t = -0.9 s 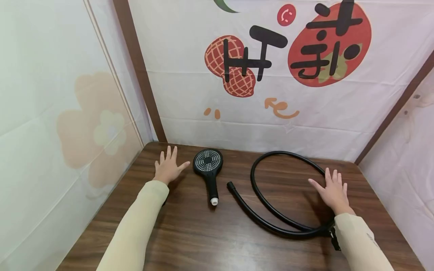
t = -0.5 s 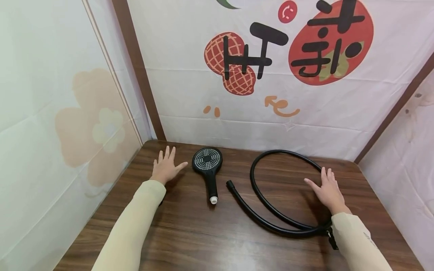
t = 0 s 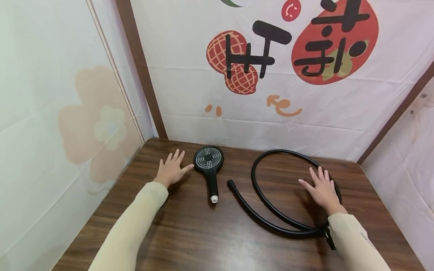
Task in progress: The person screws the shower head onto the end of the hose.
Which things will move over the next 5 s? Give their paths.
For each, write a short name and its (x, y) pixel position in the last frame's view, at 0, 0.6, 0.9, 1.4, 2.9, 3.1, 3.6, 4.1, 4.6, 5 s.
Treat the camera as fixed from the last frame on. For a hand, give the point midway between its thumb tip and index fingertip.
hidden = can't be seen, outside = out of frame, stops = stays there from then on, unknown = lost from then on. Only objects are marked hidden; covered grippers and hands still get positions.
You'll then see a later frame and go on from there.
right hand: (296, 174) (284, 174) (280, 174) (275, 173) unknown

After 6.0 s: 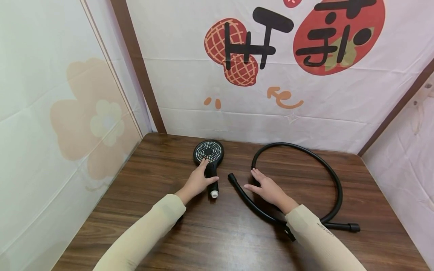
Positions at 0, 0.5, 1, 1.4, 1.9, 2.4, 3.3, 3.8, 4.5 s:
left hand: (204, 168) (202, 169) (202, 171) (201, 173) (203, 174) stops

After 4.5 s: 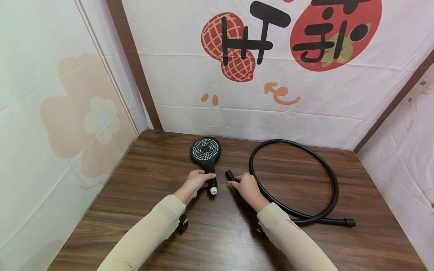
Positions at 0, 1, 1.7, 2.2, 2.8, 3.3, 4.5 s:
black shower head: (207, 159) (207, 159) (207, 159) (207, 159) (206, 158) (206, 155) (199, 142)
left hand: (201, 173) (203, 174) (203, 173) (204, 174) (202, 174) (204, 173) (198, 161)

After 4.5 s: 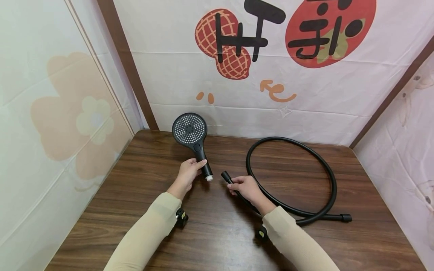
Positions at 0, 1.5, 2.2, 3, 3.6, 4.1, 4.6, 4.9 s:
left hand: (194, 160) (200, 154) stops

